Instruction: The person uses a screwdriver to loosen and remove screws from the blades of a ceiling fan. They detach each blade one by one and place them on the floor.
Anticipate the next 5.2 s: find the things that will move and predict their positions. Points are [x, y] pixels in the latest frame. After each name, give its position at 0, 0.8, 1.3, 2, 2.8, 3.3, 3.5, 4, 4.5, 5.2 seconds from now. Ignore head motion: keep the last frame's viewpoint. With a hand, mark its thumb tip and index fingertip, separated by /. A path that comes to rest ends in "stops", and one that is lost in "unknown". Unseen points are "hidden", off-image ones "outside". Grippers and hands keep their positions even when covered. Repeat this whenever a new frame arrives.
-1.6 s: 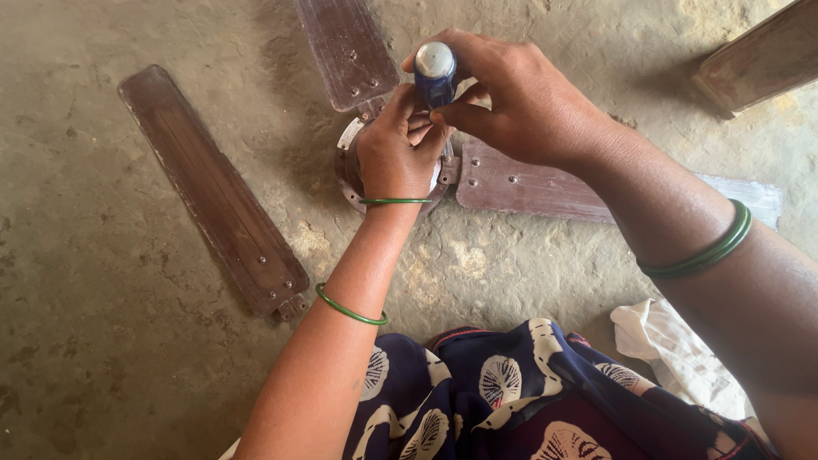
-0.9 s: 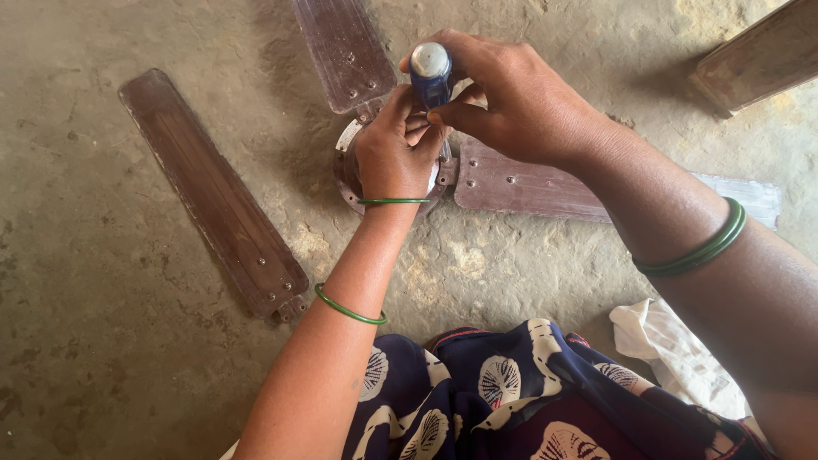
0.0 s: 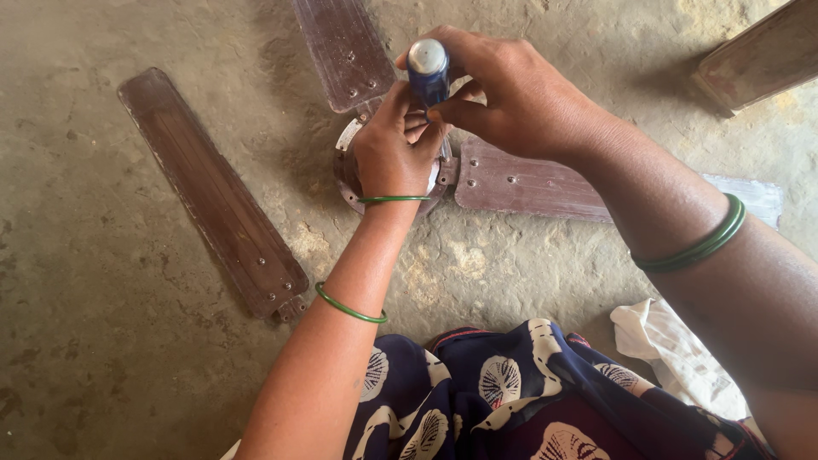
blue-handled screwdriver with silver cap: [432, 89] [446, 82] [453, 82] [458, 92] [457, 91] [459, 90] [452, 95] [448, 97] [447, 95] [458, 98]
left hand: [446, 114]/[432, 92] [452, 110]/[445, 83] [460, 110]/[444, 77] [462, 123]/[443, 99] [460, 124]/[449, 92] [463, 121]/[457, 95] [461, 120]/[442, 91] [456, 119]/[444, 81] [451, 120]/[444, 92] [468, 118]/[446, 87]
right hand: [435, 110]/[408, 55] [421, 95]/[440, 52] [439, 100]/[446, 63] [434, 109]/[450, 80] [438, 105]/[442, 61] [431, 104]/[447, 55] [428, 116]/[440, 55] [427, 120]/[436, 63] [424, 117]/[434, 66] [424, 109]/[446, 73]

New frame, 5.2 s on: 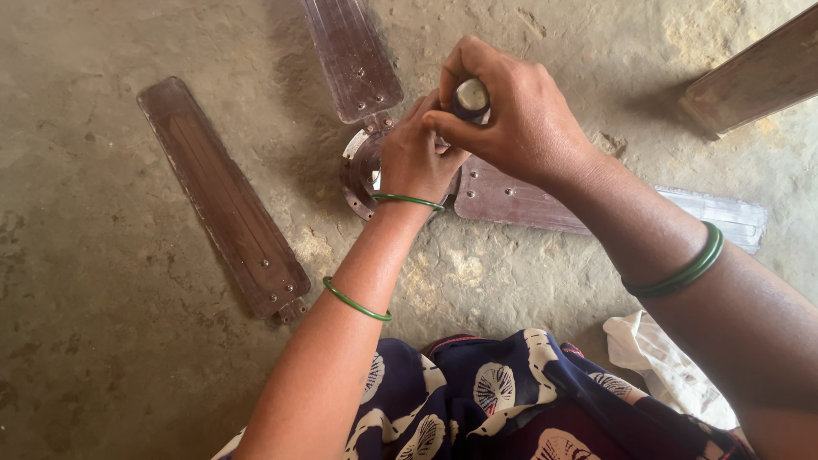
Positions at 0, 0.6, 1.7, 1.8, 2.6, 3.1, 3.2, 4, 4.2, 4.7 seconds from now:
left hand: [475, 132]/[455, 101] [466, 145]/[446, 117] [457, 135]/[435, 121] [456, 143]/[450, 115] [460, 132]/[458, 100] [457, 137]/[455, 101] [455, 135]/[449, 108] [466, 134]/[454, 103] [460, 137]/[460, 103] [455, 141]/[455, 111]
right hand: [434, 122]/[457, 89] [441, 129]/[457, 95] [433, 139]/[446, 87] [438, 130]/[448, 83] [444, 123]/[455, 76] [444, 126]/[453, 78] [435, 125]/[455, 74] [442, 128]/[454, 78] [453, 125]/[456, 75] [443, 131]/[451, 81]

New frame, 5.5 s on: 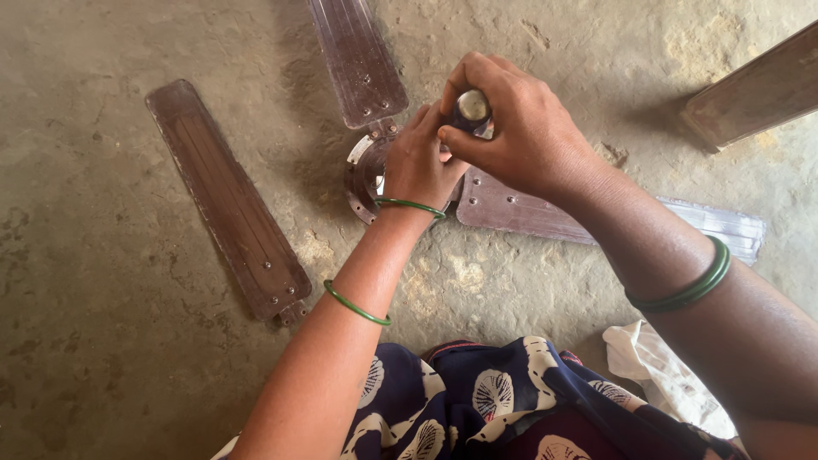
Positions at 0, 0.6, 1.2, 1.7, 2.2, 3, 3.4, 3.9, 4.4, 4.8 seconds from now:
left hand: [473, 142]/[460, 109] [467, 151]/[463, 111] [466, 152]/[460, 128] [462, 149]/[460, 121] [464, 147]/[461, 100] [468, 133]/[464, 93] [466, 140]/[468, 98] [468, 141]/[467, 94] [468, 135]/[467, 96] [468, 140]/[463, 104]
right hand: [445, 133]/[460, 103] [448, 140]/[461, 98] [450, 146]/[465, 109] [449, 142]/[460, 95] [449, 133]/[455, 83] [466, 123]/[457, 85] [463, 121]/[455, 80] [460, 118]/[455, 80] [458, 123]/[453, 82] [455, 123]/[457, 78]

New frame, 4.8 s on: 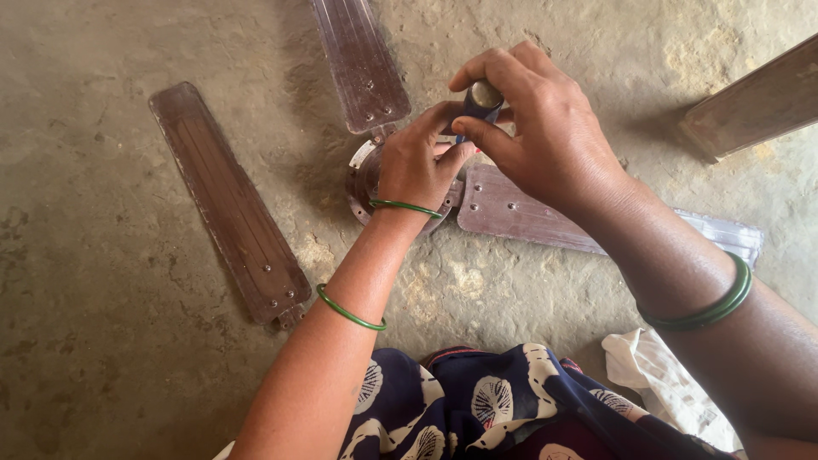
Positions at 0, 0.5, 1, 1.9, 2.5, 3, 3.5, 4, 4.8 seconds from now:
blue-handled screwdriver with silver cap: [476, 115] [475, 118] [474, 117] [479, 118] [484, 124] [485, 129] [487, 131] [491, 130] [479, 123]
left hand: [473, 144]/[469, 108] [473, 145]/[473, 104] [477, 142]/[474, 101] [472, 144]/[472, 105] [483, 147]/[476, 113] [494, 152]/[484, 124] [494, 158]/[487, 134] [490, 157]/[486, 127] [486, 150]/[476, 120]
right hand: [463, 127]/[465, 83] [466, 129]/[461, 85] [467, 127]/[462, 85] [476, 118]/[478, 91] [485, 125]/[485, 115] [477, 127]/[477, 110] [471, 126]/[478, 103] [473, 134]/[485, 103] [457, 138]/[485, 98]

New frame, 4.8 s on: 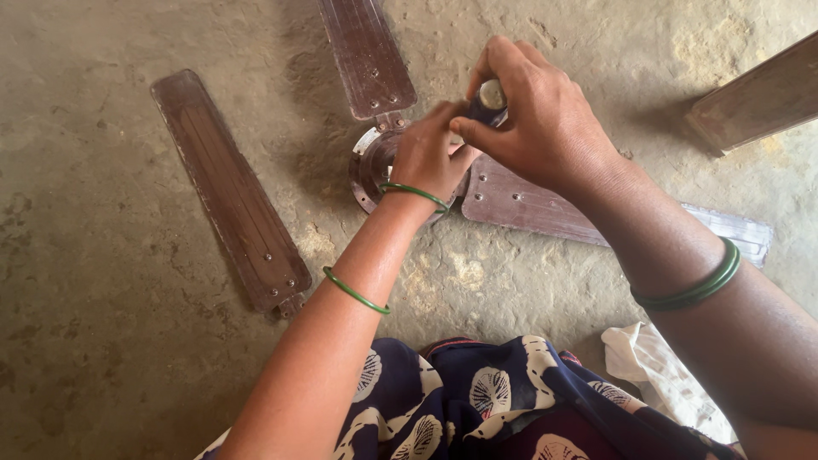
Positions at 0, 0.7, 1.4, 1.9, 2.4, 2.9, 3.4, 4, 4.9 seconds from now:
right hand: [459, 127]/[488, 86] [468, 133]/[488, 70] [460, 127]/[472, 89] [455, 128]/[472, 90] [466, 128]/[470, 93] [472, 127]/[475, 96] [470, 133]/[472, 101] [451, 141]/[465, 102] [464, 134]/[457, 107]

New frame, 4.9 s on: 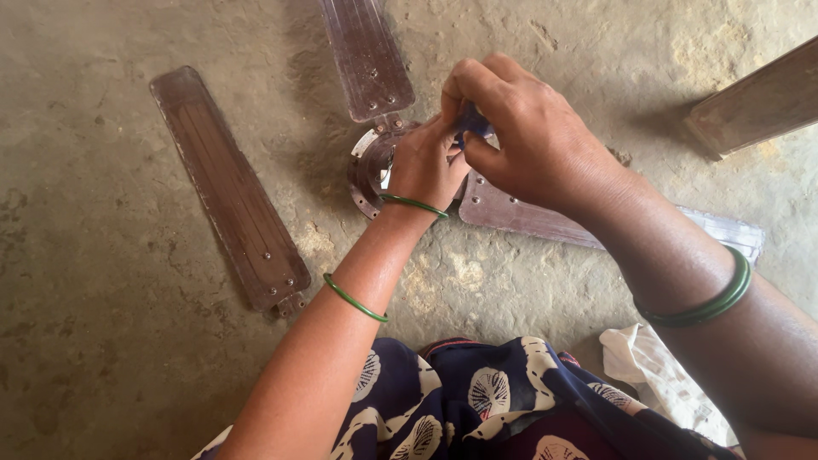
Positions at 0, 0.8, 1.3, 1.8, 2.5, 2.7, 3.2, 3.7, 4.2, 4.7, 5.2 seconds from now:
blue-handled screwdriver with silver cap: [472, 124] [480, 127] [477, 127] [471, 124] [474, 127] [484, 122] [480, 124] [472, 129] [432, 127] [433, 140] [440, 143]
left hand: [479, 141]/[481, 114] [490, 149]/[479, 123] [482, 152]/[478, 115] [475, 149]/[470, 111] [481, 153]/[476, 109] [477, 148]/[476, 116] [481, 146]/[484, 96] [467, 155]/[472, 112] [456, 148]/[448, 120] [461, 156]/[453, 133] [468, 160]/[458, 137]
right hand: [466, 135]/[459, 108] [465, 124]/[481, 98] [460, 136]/[483, 102] [458, 137]/[476, 93] [469, 141]/[470, 107] [474, 129]/[475, 93] [466, 131]/[467, 97] [457, 145]/[461, 112] [494, 133]/[494, 131] [481, 178]/[480, 172] [462, 187]/[471, 174]

